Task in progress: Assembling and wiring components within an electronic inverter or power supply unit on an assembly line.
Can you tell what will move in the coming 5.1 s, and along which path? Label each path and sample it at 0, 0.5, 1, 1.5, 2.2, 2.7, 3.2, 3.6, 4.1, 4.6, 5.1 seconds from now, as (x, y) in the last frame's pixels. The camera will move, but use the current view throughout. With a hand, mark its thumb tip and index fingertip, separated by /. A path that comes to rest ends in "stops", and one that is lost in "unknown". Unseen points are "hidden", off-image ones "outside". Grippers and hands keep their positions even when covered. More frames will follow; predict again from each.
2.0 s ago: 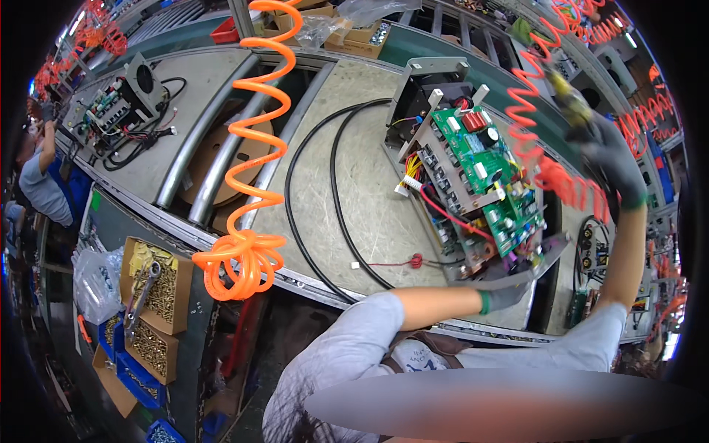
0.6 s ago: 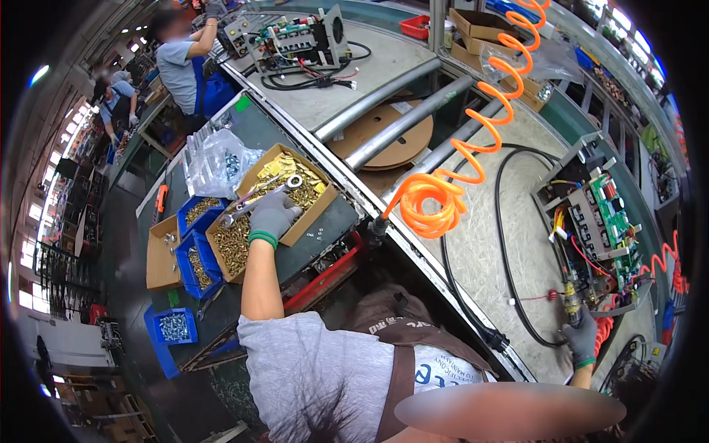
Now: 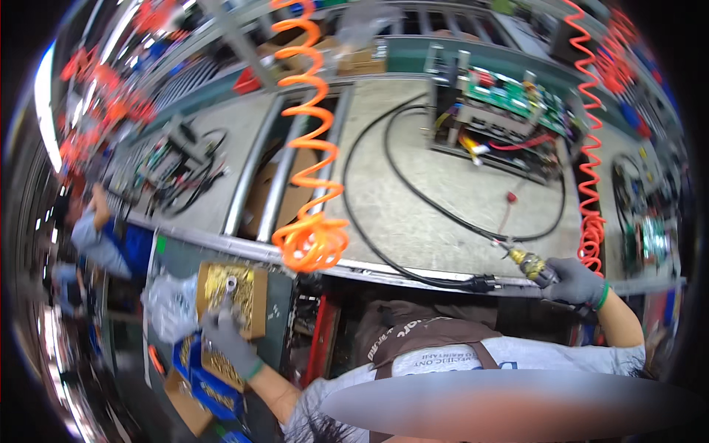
pneumatic screwdriver with yellow tape: (538, 270) (502, 297) (509, 282) (497, 266) (484, 249) (486, 258) (484, 247) (474, 235) (468, 228) (453, 221) (441, 215)
thin yellow ground wire: (452, 116) (452, 116) (452, 116) (452, 116) (464, 132) (456, 138) (454, 130) (453, 128) (454, 132) (455, 134) (457, 137)
left hand: (222, 307)/(225, 307) (461, 219)/(463, 212) (471, 191)/(470, 187) (460, 166)/(458, 157) (457, 137)/(454, 136) (450, 159)/(452, 156) (449, 152)/(453, 148) (452, 147)/(452, 143) (454, 149)/(452, 144) (450, 153)/(452, 142) (445, 156)/(450, 145)
right hand: (546, 295)/(545, 278) (502, 321)/(504, 306) (510, 301)/(512, 288) (497, 285)/(496, 271) (485, 256)/(477, 252) (488, 263)/(478, 258) (487, 253)/(476, 250) (476, 230)/(468, 237) (470, 220)/(461, 225) (450, 206)/(443, 218) (436, 202)/(434, 213)

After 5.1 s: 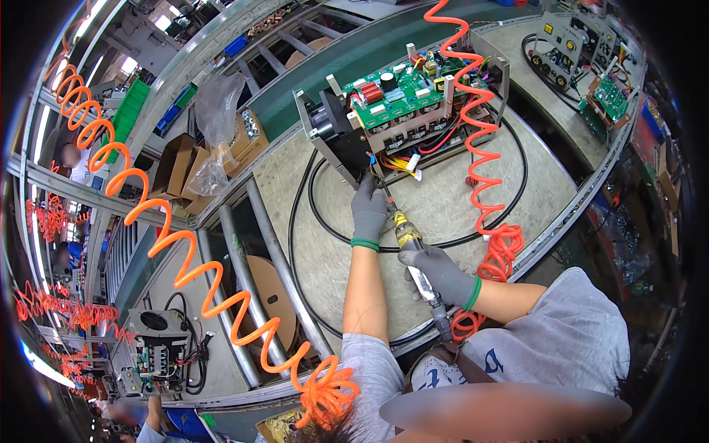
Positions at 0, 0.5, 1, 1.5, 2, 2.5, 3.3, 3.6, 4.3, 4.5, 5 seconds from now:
pneumatic screwdriver with yellow tape: (414, 255) (413, 253) (410, 254) (412, 252) (471, 261) (532, 201) (543, 188) stops
yellow and red wire harness with white connector: (410, 164) (410, 164) (410, 164) (410, 164) (410, 164) (410, 164) (393, 163) (394, 169) stops
left hand: (375, 191)/(371, 175) (379, 192)/(372, 172) (376, 190)/(372, 170) (377, 189)/(369, 168) (379, 185)/(371, 171) (420, 168)/(402, 172) (385, 198)/(384, 184) (389, 181)/(385, 178) (391, 160)/(398, 169) (393, 163)/(398, 169) (383, 170)/(392, 174)
right hand: (402, 256)/(408, 264) (401, 253)/(407, 259) (398, 251)/(404, 257) (402, 241)/(402, 253) (460, 269)/(461, 258) (541, 207)/(528, 193) (396, 164)/(404, 162) (401, 161)/(400, 165) (415, 169)/(408, 173) (410, 182)/(403, 159) (407, 182)/(400, 164)

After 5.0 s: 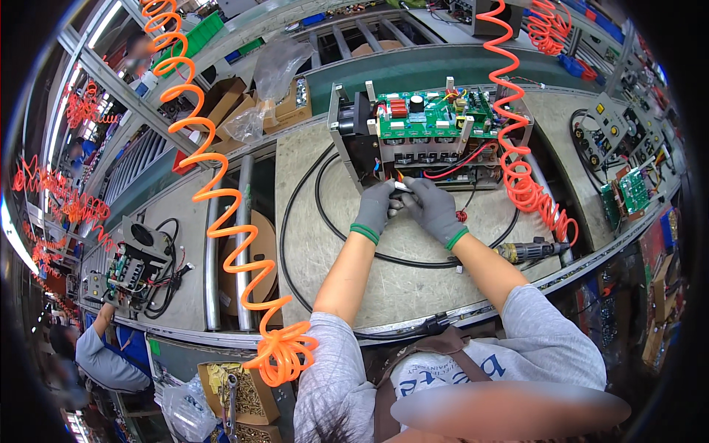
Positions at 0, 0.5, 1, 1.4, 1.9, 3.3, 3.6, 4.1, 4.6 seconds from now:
yellow and red wire harness with white connector: (400, 184) (402, 181) (406, 181) (408, 177) (409, 173) (410, 179) hidden hidden hidden
left hand: (392, 179)/(399, 186) (394, 176)/(402, 187) (403, 181)/(402, 180) (402, 173)/(398, 171) (409, 170)/(404, 169) (403, 180)/(399, 172) stops
right hand: (408, 197)/(407, 179) (412, 182)/(406, 184) (421, 185)/(413, 199) (418, 186)/(414, 171) (420, 181)/(417, 166) (418, 193)/(415, 176) stops

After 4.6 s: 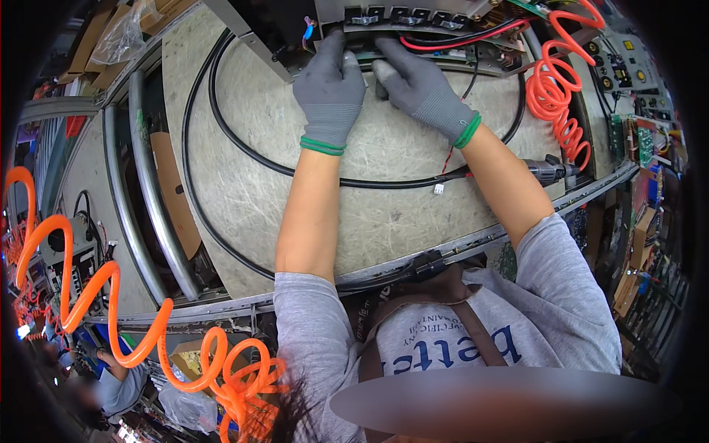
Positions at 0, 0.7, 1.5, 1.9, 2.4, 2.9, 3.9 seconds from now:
left hand: (350, 53)/(341, 32) (362, 47)/(351, 41) (354, 49)/(347, 39) (358, 48)/(351, 39) (352, 44)/(350, 38) (354, 44)/(350, 38) (357, 67)/(344, 46)

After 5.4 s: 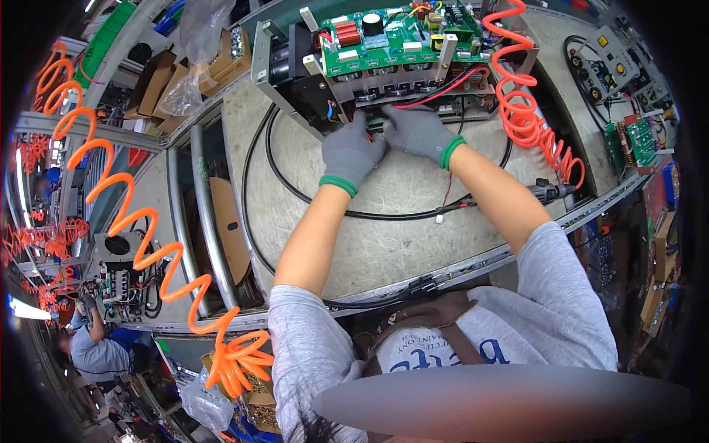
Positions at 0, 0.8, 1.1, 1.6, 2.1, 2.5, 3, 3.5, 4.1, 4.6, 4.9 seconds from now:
yellow and red wire harness with white connector: hidden (365, 136) (375, 141) (382, 133) (377, 136) (377, 131) (368, 132) (370, 113) stops
left hand: (378, 136)/(358, 121) (378, 140)/(360, 133) (371, 139)/(375, 135) (368, 132)/(375, 131) (377, 125)/(380, 133) (372, 126)/(378, 130) (370, 135)/(379, 140) (371, 125)/(365, 120) (369, 125)/(365, 116) (369, 123)/(362, 114) (374, 122)/(365, 117)
right hand: (388, 126)/(391, 118) (393, 119)/(384, 105) (397, 138)/(385, 109) (393, 125)/(388, 130) (400, 138)/(401, 133) (390, 138)/(389, 122) (387, 128)/(381, 121) (389, 121)/(388, 107) (384, 115)/(391, 110) stops

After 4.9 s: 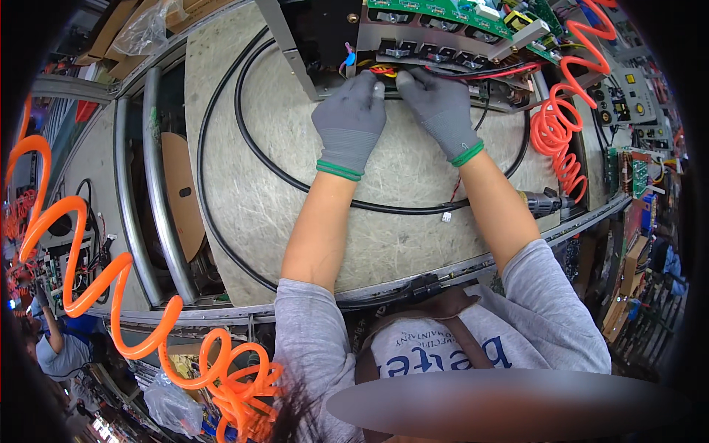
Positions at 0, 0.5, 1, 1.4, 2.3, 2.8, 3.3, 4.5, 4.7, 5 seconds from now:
pneumatic screwdriver with yellow tape: (538, 204) (538, 204) (538, 204) (538, 204) (532, 222) (639, 241) (538, 235) (505, 186) (512, 190) (512, 190)
open inverter unit with green circuit board: (412, 39) (412, 39) (412, 39) (412, 39) (412, 39) (412, 39) (412, 39) (412, 39) (412, 39) (429, 15)
black pneumatic tool on orange hose: hidden hidden hidden hidden hidden hidden hidden (258, 300) (261, 309) (292, 333)
black power cord with plug: (297, 186) (297, 186) (297, 186) (297, 186) (338, 209) (313, 209) (329, 190) stops
left hand: (380, 85)/(370, 77) (383, 94)/(371, 78) (381, 97)/(370, 84) (376, 109)/(358, 77) (416, 288)/(392, 261) (414, 236)/(388, 206) (276, 310)/(293, 297) (248, 309)/(252, 300) (252, 318)/(256, 311) (288, 323)/(299, 318)
right hand: (398, 74)/(404, 76) (405, 92)/(402, 73) (406, 101)/(405, 88) (404, 119)/(398, 84) (542, 231)/(541, 210) (645, 253)/(657, 238) (548, 235)/(542, 225) (523, 195)/(511, 172) (522, 111)/(526, 77) (510, 72)/(510, 53)

